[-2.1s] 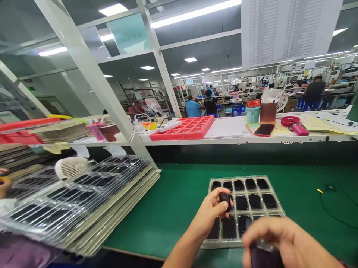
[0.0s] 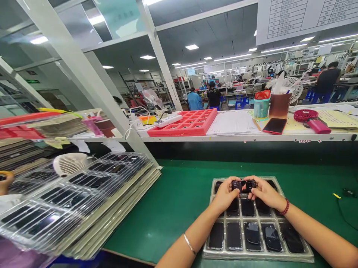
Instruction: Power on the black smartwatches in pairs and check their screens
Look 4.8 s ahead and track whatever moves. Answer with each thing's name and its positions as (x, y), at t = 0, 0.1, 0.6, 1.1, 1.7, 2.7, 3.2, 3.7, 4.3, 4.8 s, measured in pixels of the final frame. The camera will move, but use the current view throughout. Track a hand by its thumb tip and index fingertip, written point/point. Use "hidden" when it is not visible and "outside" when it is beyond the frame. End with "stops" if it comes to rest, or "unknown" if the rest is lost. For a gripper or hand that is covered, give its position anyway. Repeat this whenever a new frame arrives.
black smartwatch: (237, 185) (236, 186) (239, 185) (241, 184) (241, 186) (226, 199) (221, 214) (216, 232) stops
black smartwatch: (251, 185) (250, 186) (249, 185) (249, 184) (248, 186) (253, 195) (244, 212) (234, 232) stops
black smartwatch: (252, 234) (252, 234) (252, 234) (252, 234) (252, 234) (252, 234) (252, 234) (248, 193) (242, 184) (243, 185)
black smartwatch: (272, 237) (272, 237) (272, 237) (272, 237) (272, 237) (272, 237) (272, 237) (265, 209) (258, 182) (259, 187)
left hand: (241, 192)/(241, 181) (241, 191)/(240, 180) (241, 187)/(240, 175) (243, 190)/(241, 178) (243, 190)/(241, 180) (232, 199)/(234, 199) (241, 229)/(244, 224) (253, 201)/(254, 196) (242, 183)/(242, 174) (243, 184)/(244, 179)
right hand: (250, 191)/(244, 181) (250, 191)/(244, 181) (251, 187)/(245, 178) (250, 190)/(245, 181) (249, 191)/(244, 182) (248, 196)/(244, 195) (257, 220)/(260, 227) unknown

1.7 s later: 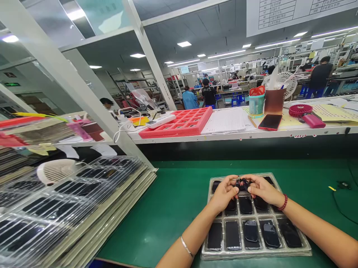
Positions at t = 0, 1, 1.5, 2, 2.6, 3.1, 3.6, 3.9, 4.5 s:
black smartwatch: (238, 184) (224, 199) (220, 214) (215, 232) stops
black smartwatch: (246, 184) (251, 193) (243, 211) (233, 231) stops
black smartwatch: (251, 231) (251, 231) (251, 231) (246, 191) (239, 182) (241, 183) stops
black smartwatch: (270, 234) (270, 234) (270, 234) (263, 206) (256, 179) (257, 184) (257, 185) (256, 180) (254, 179)
left hand: (241, 189)/(239, 178) (230, 199)/(232, 198) (239, 228)/(243, 223) (251, 199)/(252, 194) (239, 181)/(240, 172) (241, 182)/(242, 177) stops
right hand: (247, 189)/(242, 180) (245, 194)/(242, 194) (255, 218)/(259, 225) unknown

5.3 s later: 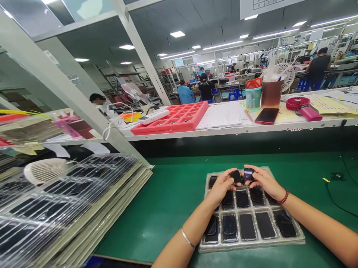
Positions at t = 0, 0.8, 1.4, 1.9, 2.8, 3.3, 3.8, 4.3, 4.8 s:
left hand: (237, 179)/(238, 170) (238, 181)/(239, 173) (238, 183)/(239, 175) (238, 183)/(240, 176) (236, 181)/(239, 175) (238, 183)/(238, 174) (235, 177)/(239, 175) (238, 183)/(239, 173) (237, 183)/(240, 177)
right hand: (251, 174)/(245, 167) (250, 177)/(246, 173) (248, 180)/(244, 175) (247, 181)/(244, 176) (248, 182)/(244, 177) (248, 184)/(242, 176) (249, 177)/(243, 177) (249, 183)/(242, 176) (248, 182)/(242, 178)

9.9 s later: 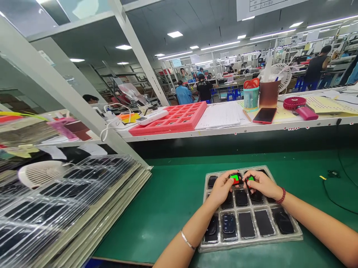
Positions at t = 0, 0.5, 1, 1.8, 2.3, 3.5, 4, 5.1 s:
black smartwatch: (235, 179) (234, 178) (233, 179) (234, 180) (233, 178) (228, 175) (229, 174) (234, 176)
black smartwatch: (250, 180) (248, 177) (247, 178) (249, 181) (247, 177) (253, 163) (253, 164) (249, 172)
left hand: (234, 179)/(238, 171) (237, 184)/(239, 172) (237, 184)/(237, 173) (236, 185)/(240, 174) (235, 185)/(238, 174) (234, 180)/(231, 167) (234, 178)/(231, 167) (237, 187)/(236, 167)
right hand: (245, 182)/(243, 181) (247, 184)/(242, 175) (248, 184)/(241, 174) (248, 184)/(242, 178) (249, 184)/(240, 174) (256, 161)/(247, 165) (256, 161)/(247, 166) (248, 180)/(244, 168)

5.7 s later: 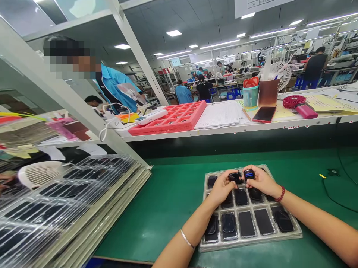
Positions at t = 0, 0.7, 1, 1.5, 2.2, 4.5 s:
black smartwatch: (234, 177) (235, 179) (235, 179) (235, 178) (235, 177) (221, 192)
black smartwatch: (249, 175) (249, 176) (249, 177) (249, 175) (249, 176) outside
left hand: (236, 183)/(239, 172) (238, 186)/(241, 174) (237, 185)/(240, 174) (238, 186)/(241, 174) (236, 185)/(239, 173) (221, 212)/(226, 180)

